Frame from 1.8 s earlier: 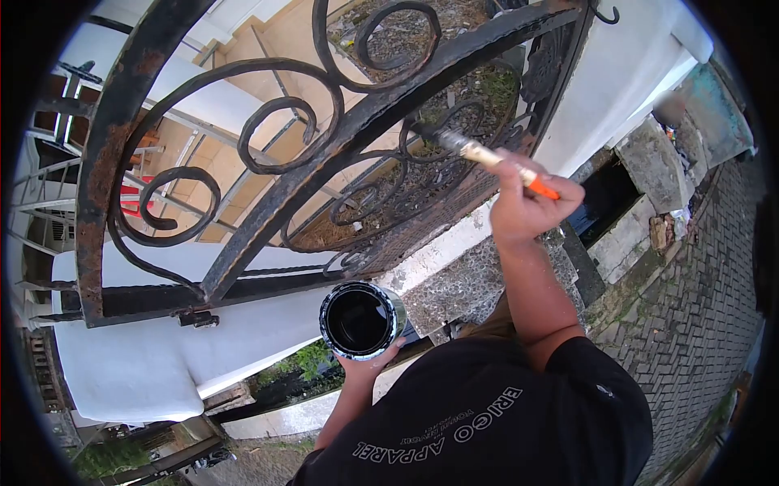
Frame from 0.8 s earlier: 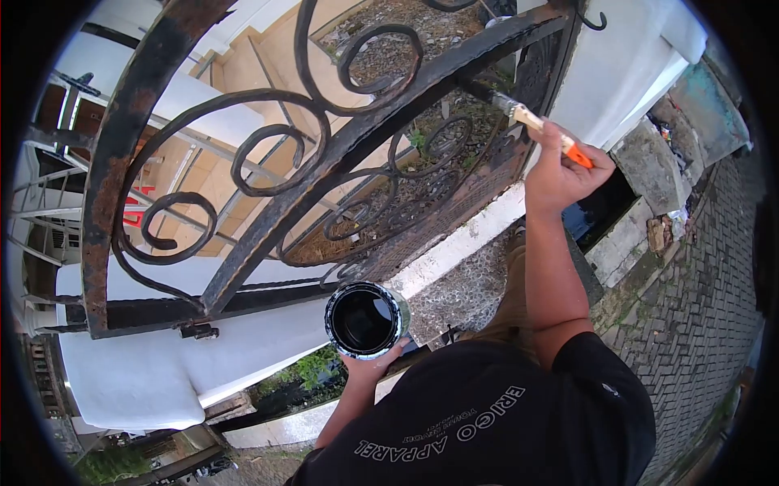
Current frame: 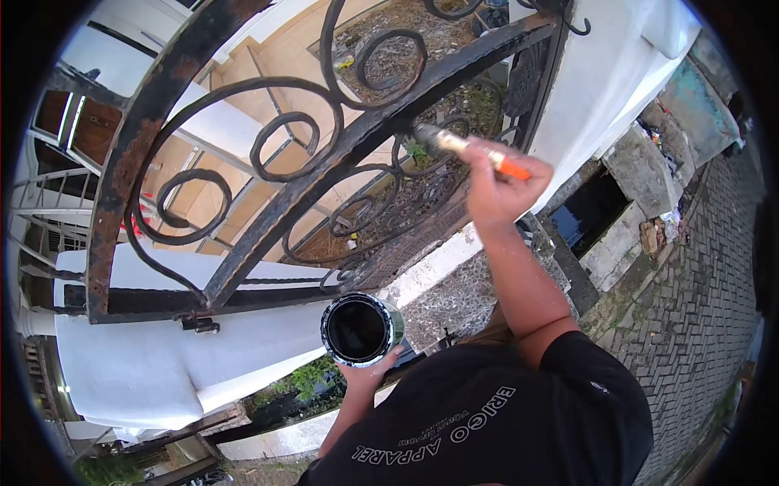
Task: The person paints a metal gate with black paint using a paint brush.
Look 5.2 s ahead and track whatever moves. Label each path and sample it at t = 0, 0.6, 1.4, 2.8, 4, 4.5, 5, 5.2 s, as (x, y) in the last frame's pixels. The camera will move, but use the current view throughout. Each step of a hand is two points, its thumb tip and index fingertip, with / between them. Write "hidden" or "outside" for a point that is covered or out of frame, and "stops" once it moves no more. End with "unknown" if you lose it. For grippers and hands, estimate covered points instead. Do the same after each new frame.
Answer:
paint brush with orange-tipped wooden handle: (465, 148) (505, 100) (455, 101) (510, 81) (572, 41) (464, 115) (485, 74) (505, 81)
open can of black paint: (362, 329) (384, 295) (396, 288) (412, 270) (411, 264) (404, 280) (396, 293) (398, 292)
left hand: (400, 348)/(346, 310) (423, 319)/(373, 274) (432, 311)/(385, 268) (449, 295)/(393, 249) (449, 292)/(395, 247) (441, 304)/(383, 259) (434, 320)/(371, 277) (434, 318)/(373, 272)
right hand: (470, 150)/(514, 156) (520, 99)/(557, 105) (468, 79)/(505, 76) (495, 84)/(523, 75) (575, 39)/(602, 47) (462, 113)/(477, 117) (490, 59)/(526, 53) (521, 54)/(559, 55)

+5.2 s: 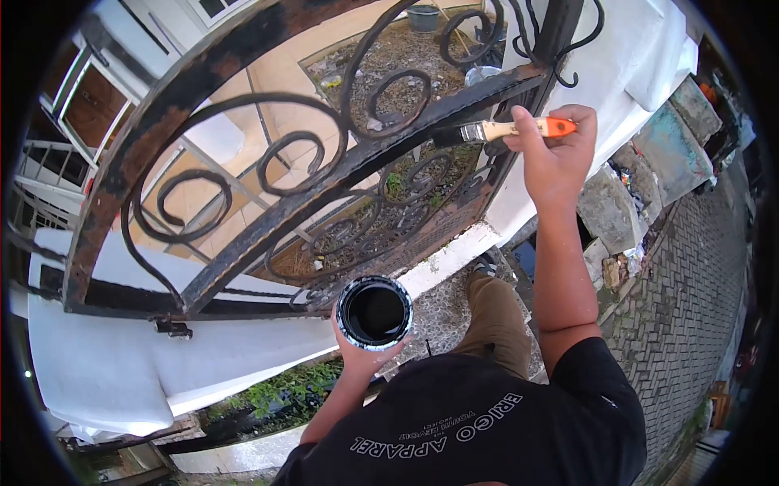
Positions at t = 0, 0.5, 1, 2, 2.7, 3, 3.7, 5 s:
paint brush with orange-tipped wooden handle: (499, 130) (381, 333) (332, 354) (387, 279) (407, 218) (376, 220) (407, 210) (379, 229)
open can of black paint: (375, 312) (368, 325) (354, 338) (328, 331) (307, 325) (299, 351) (294, 373) (296, 382)
left hand: (408, 338)/(351, 292) (397, 359)/(329, 305) (381, 373)/(316, 320) (358, 362)/(294, 319) (351, 352)/(280, 315) (339, 371)/(287, 339) (335, 391)/(274, 362) (337, 400)/(281, 367)
right hand: (518, 109)/(550, 112) (379, 311)/(417, 288) (325, 339)/(337, 322) (391, 246)/(430, 226) (424, 211)/(426, 216) (386, 220)/(433, 210) (405, 211)/(455, 219) (377, 229)/(390, 228)

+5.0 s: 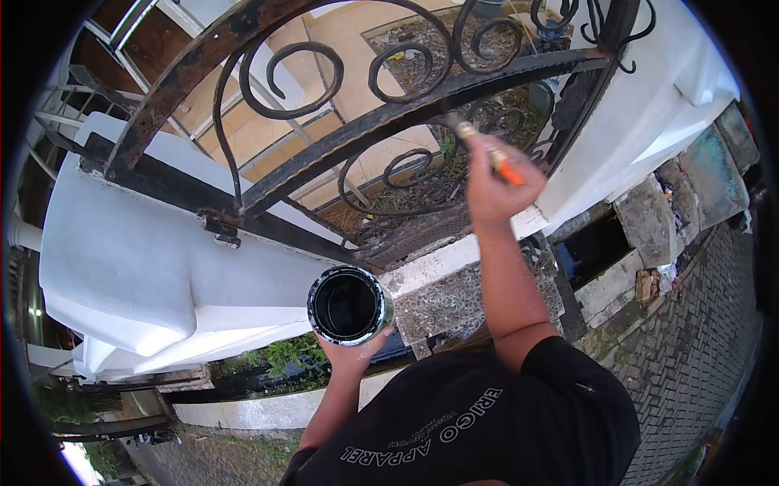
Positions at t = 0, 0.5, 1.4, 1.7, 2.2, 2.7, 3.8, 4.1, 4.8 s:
paint brush with orange-tipped wooden handle: (477, 142) (514, 132) (433, 160) (456, 144) (494, 131) (522, 119) (531, 124) (467, 149) (417, 218)
open can of black paint: (349, 306) (345, 307) (340, 311) (340, 310) (343, 306) (348, 302) (379, 269) (359, 291) (395, 264)
left hand: (392, 332)/(335, 289) (388, 331)/(331, 291) (383, 335)/(326, 296) (384, 334)/(325, 296) (389, 330)/(334, 291) (393, 324)/(338, 283) (425, 294)/(367, 249) (405, 316)/(348, 272) (422, 295)/(352, 250)
right hand: (474, 143)/(488, 141) (515, 131)/(550, 147) (423, 163)/(450, 174) (453, 145)/(494, 154) (499, 132)/(536, 144) (524, 121)/(562, 135) (525, 126)/(561, 137) (467, 152)/(510, 157) (421, 201)/(436, 156)

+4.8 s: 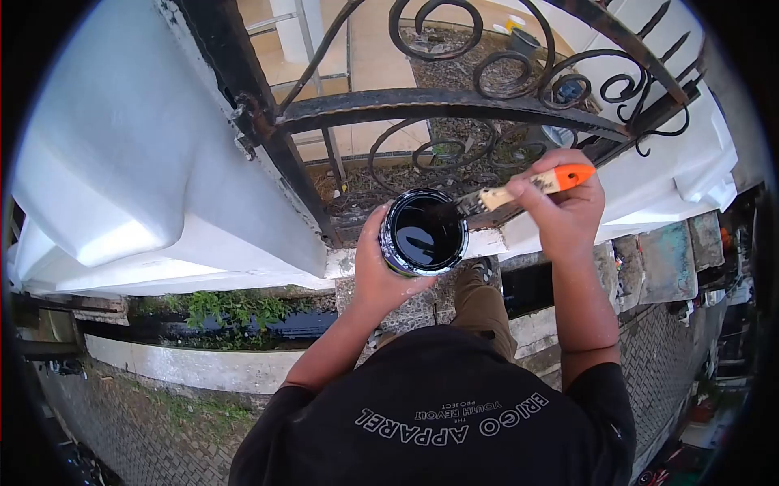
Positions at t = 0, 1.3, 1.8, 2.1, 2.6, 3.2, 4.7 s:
paint brush with orange-tipped wooden handle: (505, 194) (471, 212) (439, 229) (479, 206) (473, 226) (489, 180) (429, 176)
open can of black paint: (422, 233) (417, 243) (407, 247) (402, 244) (401, 241) (420, 203) (326, 254)
left hand: (436, 271)/(384, 206) (425, 278)/(376, 217) (416, 280)/(365, 222) (412, 279)/(359, 222) (414, 275)/(362, 219) (448, 232)/(385, 190) (359, 292)/(314, 238)
right hand: (517, 181)/(543, 154) (457, 208)/(480, 190) (432, 222)/(450, 203) (500, 182)/(515, 174) (494, 218)/(491, 210) (506, 171)/(502, 167) (425, 184)/(433, 179)

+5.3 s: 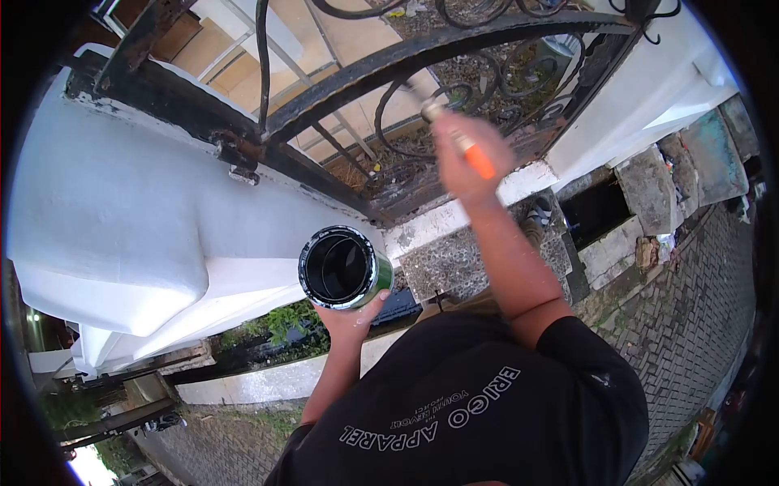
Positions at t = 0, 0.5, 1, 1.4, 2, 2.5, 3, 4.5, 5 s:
paint brush with orange-tipped wooden handle: (441, 120) (455, 116) (415, 134) (378, 145) (427, 116) (423, 96) (442, 93) (552, 85) (623, 67)
open can of black paint: (343, 269) (337, 270) (337, 271) (338, 278) (341, 275) (356, 259) (378, 237) (436, 188) (469, 158)
left hand: (388, 292)/(330, 254) (383, 294)/(325, 257) (385, 295)/(325, 256) (384, 301)/(322, 265) (385, 299)/(325, 261) (400, 282)/(342, 243) (423, 262)/(364, 222) (481, 212)/(416, 169) (512, 185)/(451, 142)
right hand: (440, 128)/(444, 118) (451, 120)/(454, 110) (416, 140)/(418, 134) (380, 151)/(382, 144) (426, 119)/(425, 112) (423, 101)/(422, 92) (433, 103)/(432, 95) (549, 87)/(552, 84) (623, 69)/(625, 67)

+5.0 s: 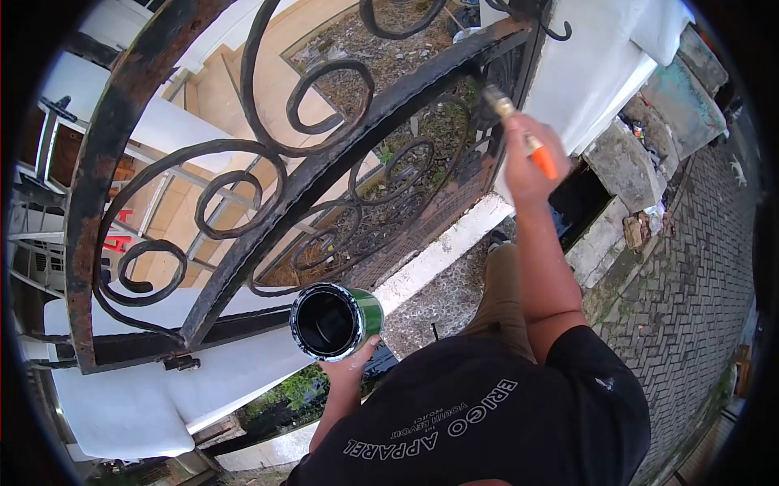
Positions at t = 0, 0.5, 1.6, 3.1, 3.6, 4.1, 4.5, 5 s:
paint brush with orange-tipped wooden handle: (511, 119) (510, 134) (281, 420) (312, 406) (316, 371) (319, 361) (268, 309) (277, 317)
open can of black paint: (333, 322) (326, 359) (303, 403) (290, 400) (290, 396) (282, 397) (260, 383) (267, 403)
left hand: (379, 338)/(319, 303) (368, 377)/(311, 343) (335, 412)/(267, 399) (317, 414)/(265, 396) (319, 410)/(266, 392) (311, 412)/(264, 391) (292, 399)/(244, 378) (296, 417)/(251, 397)
right hand: (511, 121)/(513, 117) (516, 137)/(518, 130) (280, 422)/(279, 416) (326, 414)/(315, 412) (317, 367)/(312, 362) (324, 355)/(319, 358) (285, 315)/(280, 308) (283, 323)/(282, 319)

